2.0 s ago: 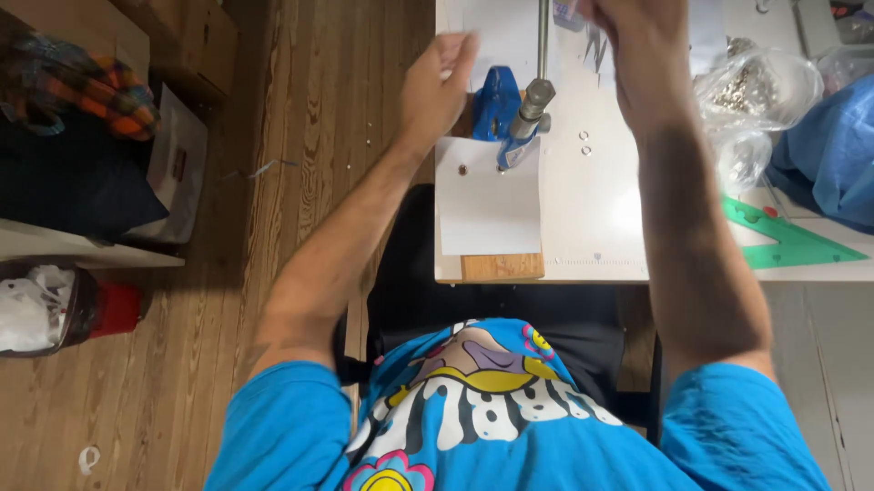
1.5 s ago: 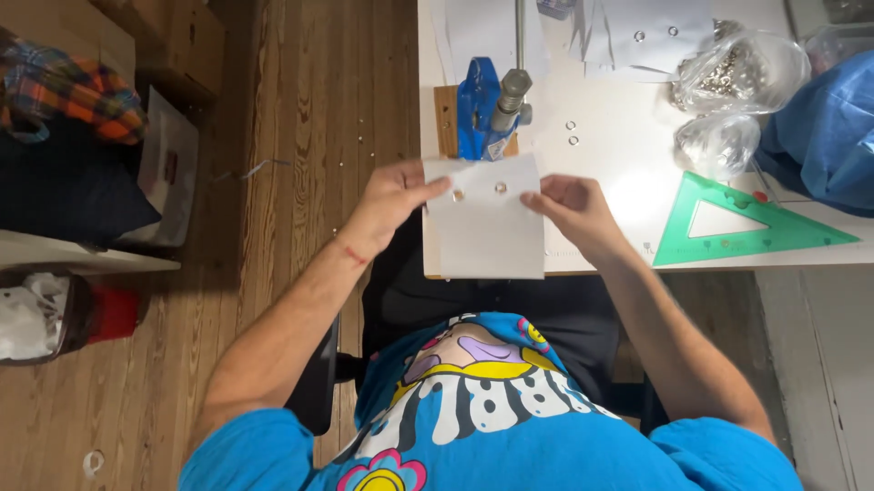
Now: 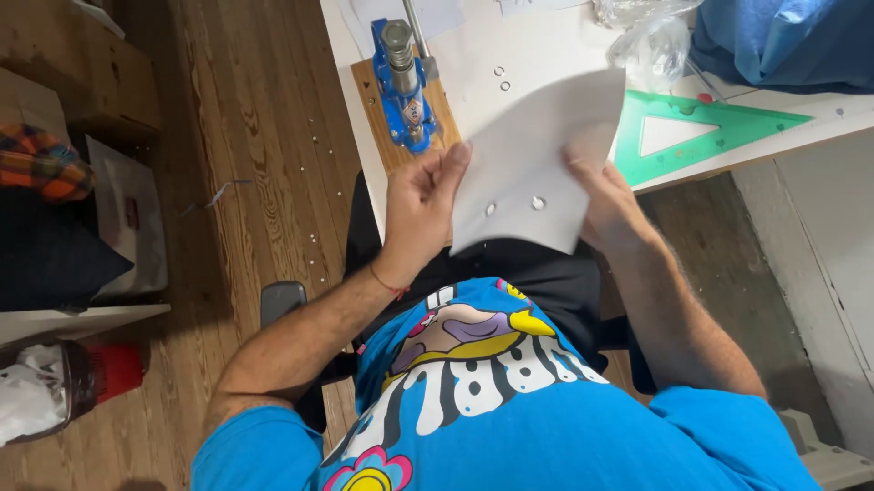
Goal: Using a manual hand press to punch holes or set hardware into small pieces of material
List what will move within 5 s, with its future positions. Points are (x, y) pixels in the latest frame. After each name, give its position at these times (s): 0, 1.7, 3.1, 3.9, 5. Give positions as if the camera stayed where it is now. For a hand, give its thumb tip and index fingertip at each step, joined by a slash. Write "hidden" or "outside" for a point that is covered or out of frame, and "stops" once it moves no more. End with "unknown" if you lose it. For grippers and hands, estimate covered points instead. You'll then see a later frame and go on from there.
white sheet with two holes: (533, 170) outside outside hidden hidden
white sheet with two holes: (396, 11) outside (240, 68) (398, 244) (479, 308)
small metal eyelet: hidden hidden hidden (446, 243) (495, 244)
left hand: (463, 147)/(456, 192) (342, 9)/(334, 11) (210, 95)/(165, 57) (371, 252)/(332, 208) (392, 397)/(333, 324)
right hand: (572, 139)/(546, 141) outside outside (453, 251)/(451, 238) (508, 259)/(503, 252)

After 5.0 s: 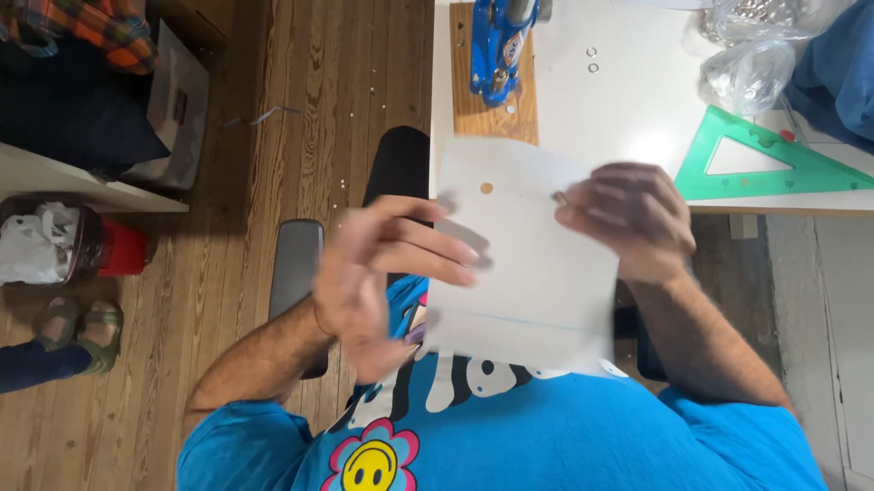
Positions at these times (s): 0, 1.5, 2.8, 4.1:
white sheet with two holes: (526, 256) (484, 106) (491, 111) (485, 122)
small metal washer: (593, 68) (593, 68) (593, 68) (504, 75)
left hand: (427, 308)/(406, 208) (474, 61)/(457, 38) (499, 89)/(490, 73) (499, 90)/(491, 70)
right hand: (567, 217)/(566, 209) (503, 75)/(501, 71) (588, 88)/(582, 37) (510, 70)/(502, 66)

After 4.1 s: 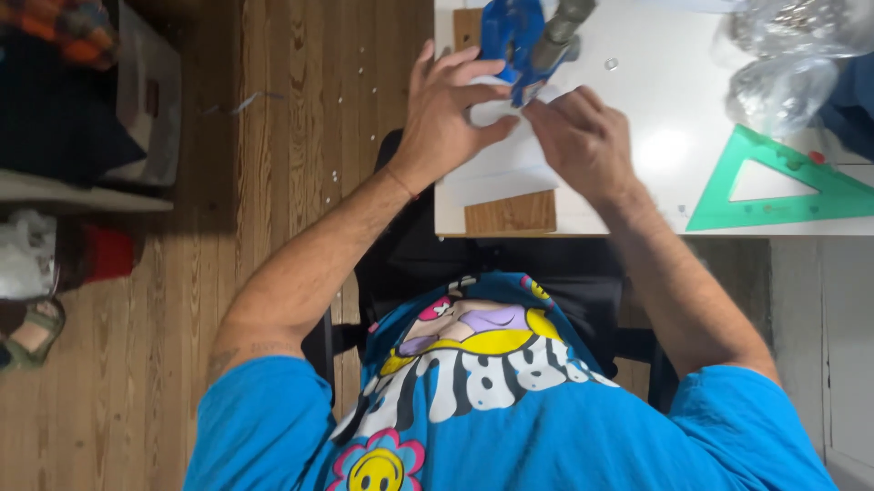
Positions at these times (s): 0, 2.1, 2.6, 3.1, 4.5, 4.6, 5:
left hand: (518, 123)/(509, 99) (520, 123)/(503, 101) (523, 123)/(505, 105) (522, 118)/(508, 93) (518, 127)/(509, 96) (525, 133)/(515, 83) (474, 99)/(457, 86)

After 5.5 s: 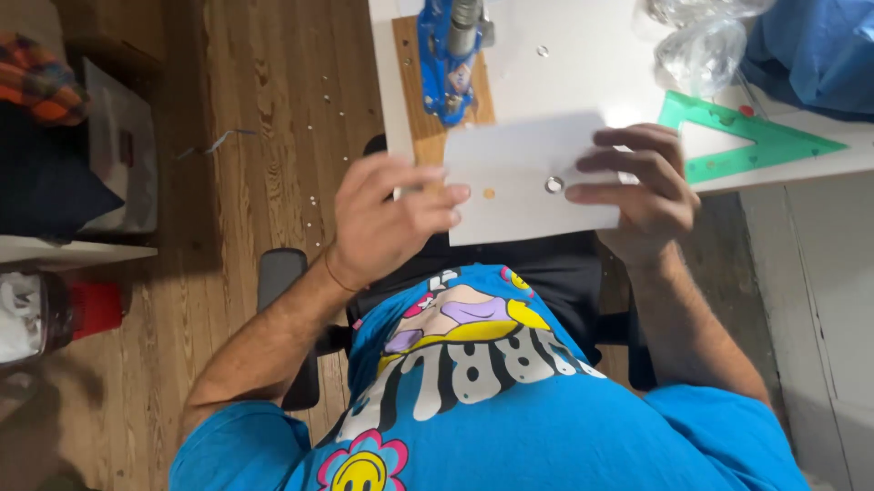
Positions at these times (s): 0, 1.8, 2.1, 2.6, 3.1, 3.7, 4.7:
white sheet with two holes: (530, 180) (674, 241) (669, 239) (569, 202) (517, 192) (520, 189) (468, 146)
small metal eyelet: (553, 184) (702, 226) (706, 215) (589, 167) (528, 156) (531, 155) (483, 111)
small metal eyelet: hidden hidden (672, 75) (587, 115) (483, 164) (487, 160) hidden
right hand: (567, 199)/(564, 196) (704, 228)/(706, 224) (709, 214)/(714, 209) (588, 167)/(597, 167) (520, 150)/(527, 156) (521, 148)/(527, 150) (494, 121)/(509, 111)

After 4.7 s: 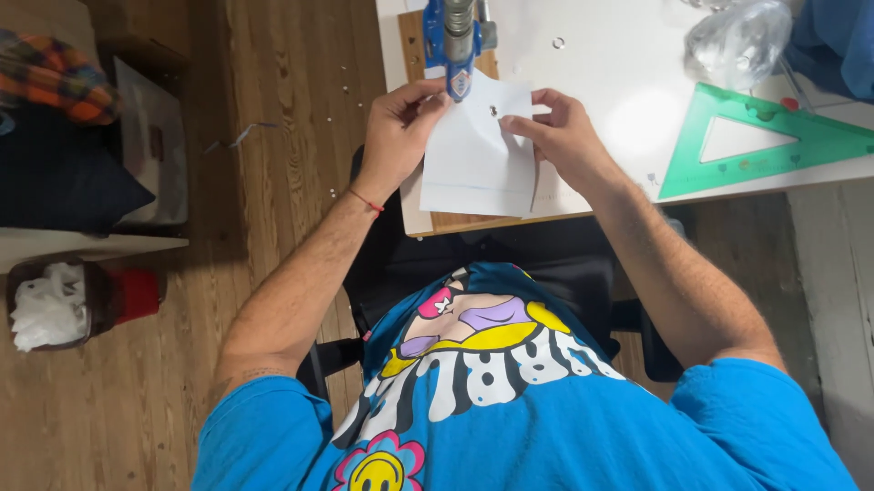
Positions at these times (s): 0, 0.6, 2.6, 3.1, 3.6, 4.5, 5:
metal press lever with blue grip: hidden hidden hidden hidden outside outside (473, 17)
white sheet with two holes: (478, 147) (483, 134) (494, 152) (479, 117) (487, 132) (494, 109) (488, 107)
small metal eyelet: (493, 110) (502, 94) hidden hidden hidden (510, 63) (507, 60)
left hand: (448, 95)/(453, 83) (461, 111)/(452, 89) (468, 126)/(463, 92) (470, 107)/(469, 76) (471, 108)/(467, 78) (477, 93)/(467, 62) (475, 91)/(466, 59)
right hand: (506, 120)/(522, 108) (562, 150)/(564, 113) unknown

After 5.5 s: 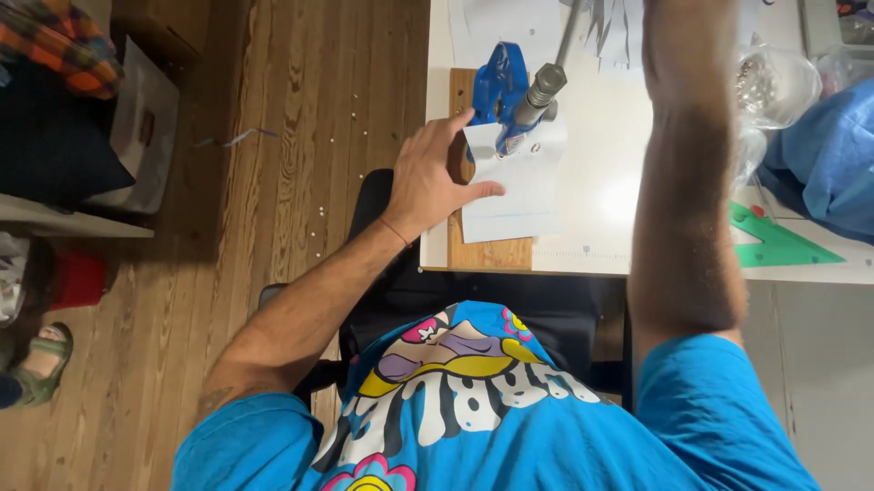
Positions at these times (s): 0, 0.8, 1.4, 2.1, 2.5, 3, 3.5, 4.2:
metal press lever with blue grip: (569, 80) outside outside outside outside outside outside hidden
white sheet with two holes: (513, 181) (558, 267) (708, 13) (685, 14) (685, 14) (685, 14) (685, 14) hidden
white sheet with two holes: (512, 27) (512, 27) (512, 27) (517, 9) outside (373, 44) (391, 132) (452, 207)
small metal eyelet: (534, 147) (594, 269) hidden hidden hidden hidden hidden hidden
small metal eyelet: (501, 153) (574, 237) hidden hidden hidden hidden hidden hidden
left hand: (501, 188)/(470, 110) (543, 245)/(547, 224) (491, 215)/(498, 207) (498, 21)/outside outside (334, 72)/(282, 16) (352, 154)/(290, 89) (451, 243)/(417, 175)

